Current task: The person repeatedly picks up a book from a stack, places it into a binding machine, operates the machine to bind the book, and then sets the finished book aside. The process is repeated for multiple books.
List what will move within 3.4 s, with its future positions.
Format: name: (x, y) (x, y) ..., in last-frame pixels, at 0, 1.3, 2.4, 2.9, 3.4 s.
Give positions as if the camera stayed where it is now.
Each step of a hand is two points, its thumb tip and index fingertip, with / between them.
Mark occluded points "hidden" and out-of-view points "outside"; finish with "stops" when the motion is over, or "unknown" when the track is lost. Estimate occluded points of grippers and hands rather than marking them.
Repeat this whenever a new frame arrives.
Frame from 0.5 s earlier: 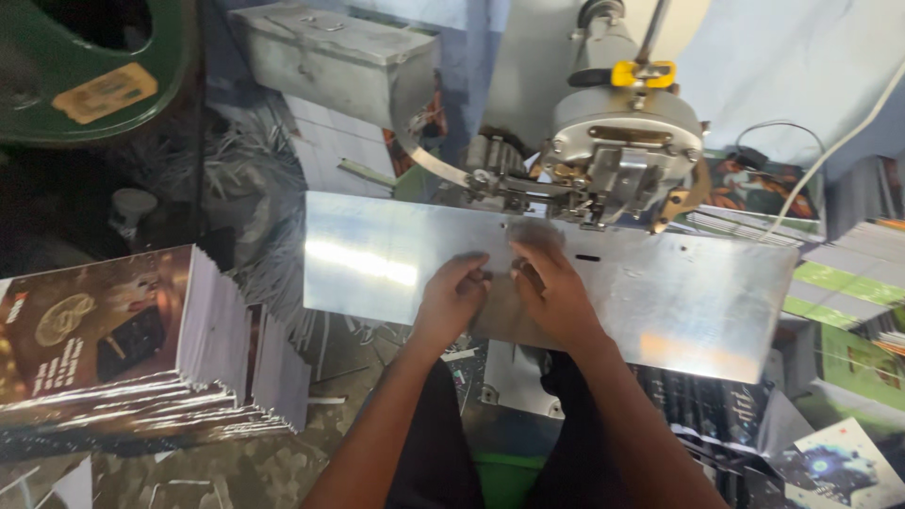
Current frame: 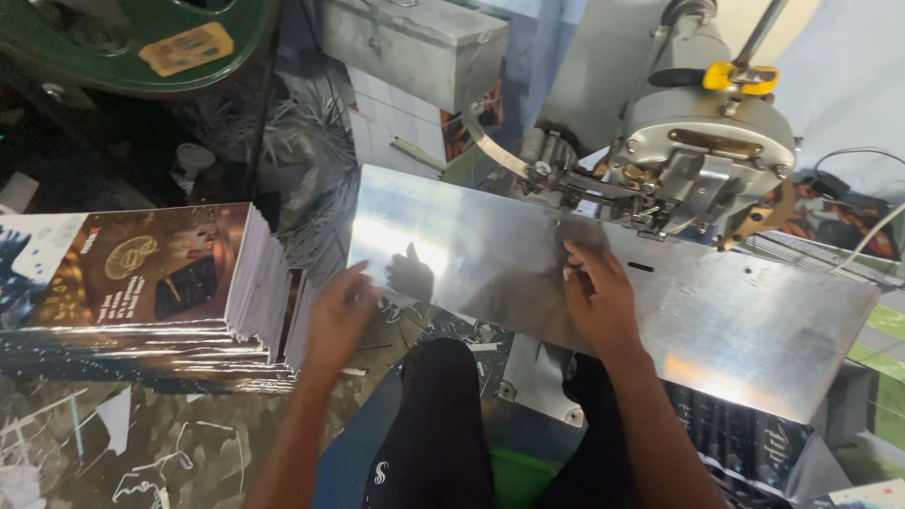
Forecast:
bundle of books with brown and blue covers: (99, 271) (56, 280) (50, 296) (21, 315) (12, 313)
left hand: (379, 292)/(369, 264) (201, 325)/(202, 294) (227, 352)/(230, 319) (259, 364)/(256, 330) (258, 377)/(254, 335)
right hand: (569, 272)/(569, 244) (564, 274)/(562, 247) (515, 276)/(515, 257) (299, 327)/(292, 341) (286, 343)/(289, 334)

